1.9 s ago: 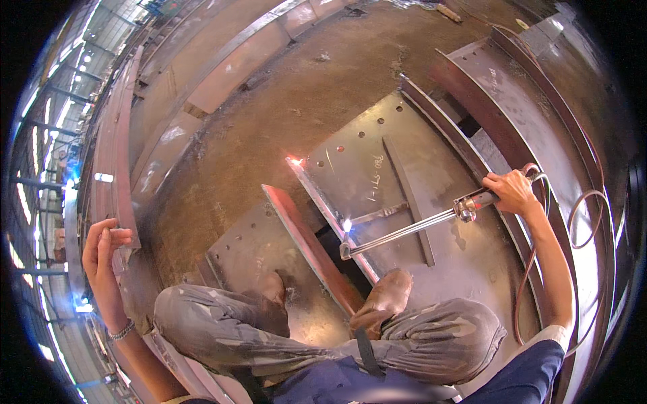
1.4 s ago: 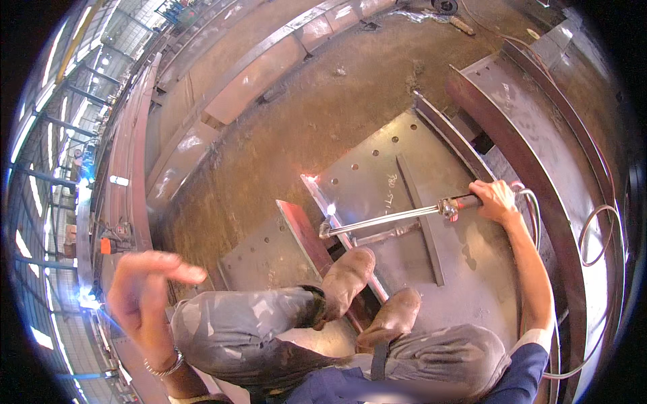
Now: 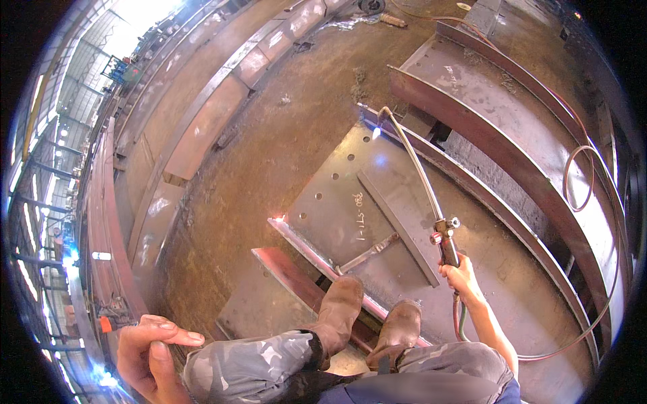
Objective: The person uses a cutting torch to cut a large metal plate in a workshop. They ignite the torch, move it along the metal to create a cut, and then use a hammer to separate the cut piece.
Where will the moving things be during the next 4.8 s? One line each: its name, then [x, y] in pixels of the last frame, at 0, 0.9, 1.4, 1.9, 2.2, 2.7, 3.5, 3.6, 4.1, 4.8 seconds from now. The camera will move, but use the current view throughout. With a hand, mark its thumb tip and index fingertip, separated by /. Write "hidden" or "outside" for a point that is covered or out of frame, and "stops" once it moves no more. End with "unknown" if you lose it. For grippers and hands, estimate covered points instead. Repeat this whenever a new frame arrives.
gas cutting torch with hose: [433, 202] [416, 224] [311, 242] [281, 271] [279, 272] [282, 267] [275, 269] [273, 270] [270, 273] [263, 293]
flat steel guide bar with ball-knob handle: [398, 231] [398, 231] [398, 231] [399, 229] [402, 215] [438, 213] [382, 153] [385, 160] [435, 224] [324, 240]
left hand: [154, 341]/[166, 326] [415, 188]/[414, 206] [280, 188]/[282, 222] [244, 220]/[250, 254] [241, 219]/[246, 253] [246, 218]/[249, 250] [241, 227]/[244, 258] [240, 228]/[243, 259] [241, 230]/[244, 262] [230, 249]/[235, 281]
right hand: [443, 270]/[442, 263] [429, 294]/[427, 280] [388, 253]/[388, 242] [353, 270]/[351, 264] [386, 239]/[382, 224] [471, 178]/[470, 198] [363, 130]/[372, 145] [378, 144]/[388, 159] [455, 202]/[462, 224] [303, 228]/[316, 235]

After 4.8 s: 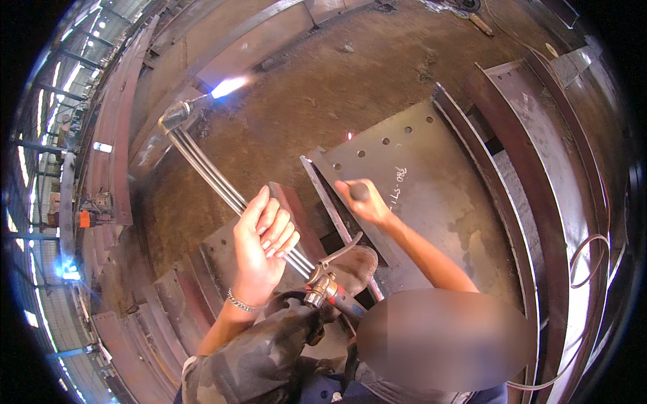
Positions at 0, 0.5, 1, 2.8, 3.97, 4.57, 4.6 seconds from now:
gas cutting torch with hose: [285, 252] [292, 245] [311, 215] [358, 203] [352, 162] [312, 202] [310, 203]
flat steel guide bar with ball-knob handle: [350, 206] [398, 220] [487, 265] [484, 275] stops
flat steel guide bar with T-handle: hidden hidden hidden outside outside [526, 313] [528, 305]
left hand: [261, 188]/[256, 229] [268, 178]/[262, 218] [303, 148]/[287, 176] [386, 118]/[362, 122] [378, 103]/[352, 110] [307, 145]/[296, 168] [303, 147]/[293, 171]
right hand: [338, 186]/[347, 198] [420, 194]/[420, 217] [524, 266]/[517, 277] outside outside [550, 386]/[557, 373] [558, 373]/[565, 360]

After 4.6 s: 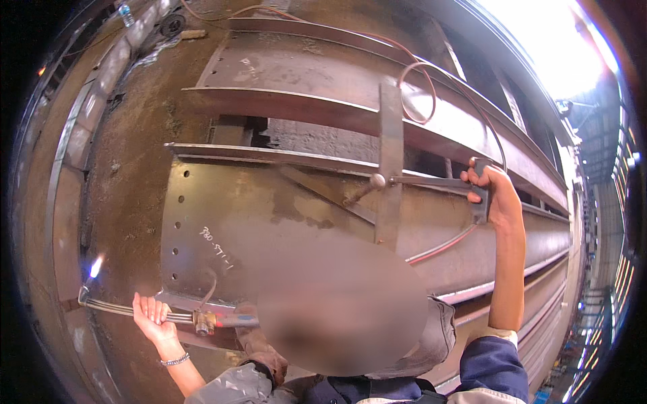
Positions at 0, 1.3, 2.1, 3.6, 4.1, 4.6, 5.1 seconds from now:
gas cutting torch with hose: [172, 317] [159, 299] [155, 308] [164, 313] [169, 332] [176, 340] [164, 294]
flat steel guide bar with T-handle: [390, 179] [354, 167] [360, 236] [374, 225] [371, 183] [287, 200] [287, 204]
left hand: [131, 292]/[142, 313] [118, 263]/[127, 292] [116, 275]/[122, 301] [120, 276]/[127, 302] [116, 297]/[127, 325] [123, 309]/[137, 336] [110, 235]/[118, 277]
right hand: [482, 182]/[474, 167] [390, 163]/[387, 160] [402, 246]/[399, 247] [433, 213]/[427, 218] [478, 202]/[469, 200] [296, 192]/[299, 197] [314, 211]/[334, 192]

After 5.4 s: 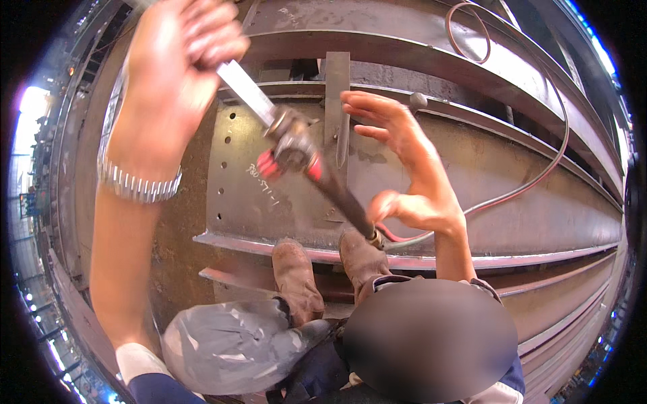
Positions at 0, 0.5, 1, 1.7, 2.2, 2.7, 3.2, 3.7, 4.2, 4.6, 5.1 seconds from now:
gas cutting torch with hose: [243, 86] [384, 82] [364, 115] [362, 120] [364, 122] [365, 122] [364, 121] [376, 123] stops
left hand: outside/[176, 21] outside/[379, 0] [360, 77]/[362, 86] [363, 90]/[362, 103] [360, 91]/[366, 102] [363, 92]/[369, 102] [357, 93]/[361, 102] [365, 99]/[372, 107] [368, 99]/[375, 107] stops
right hand: [357, 215]/[358, 101] [375, 178]/[373, 157] [370, 174]/[375, 160] [382, 183]/[384, 167] [380, 182]/[385, 167] [381, 181]/[388, 166] [379, 178]/[385, 167] [387, 180]/[390, 171] [392, 173]/[392, 180] [394, 169]/[392, 181] [396, 167]/[394, 184]

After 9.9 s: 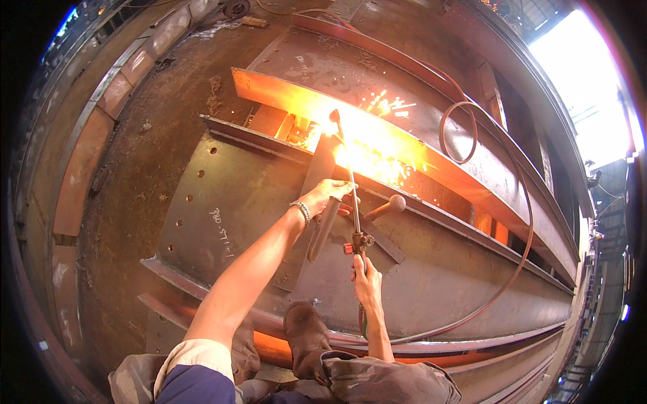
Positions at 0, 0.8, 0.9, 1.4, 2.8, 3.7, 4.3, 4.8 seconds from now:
left hand: [353, 182]/[357, 188] [355, 183]/[358, 188] [355, 184]/[358, 189] [358, 185]/[359, 191] [361, 187]/[362, 192] stops

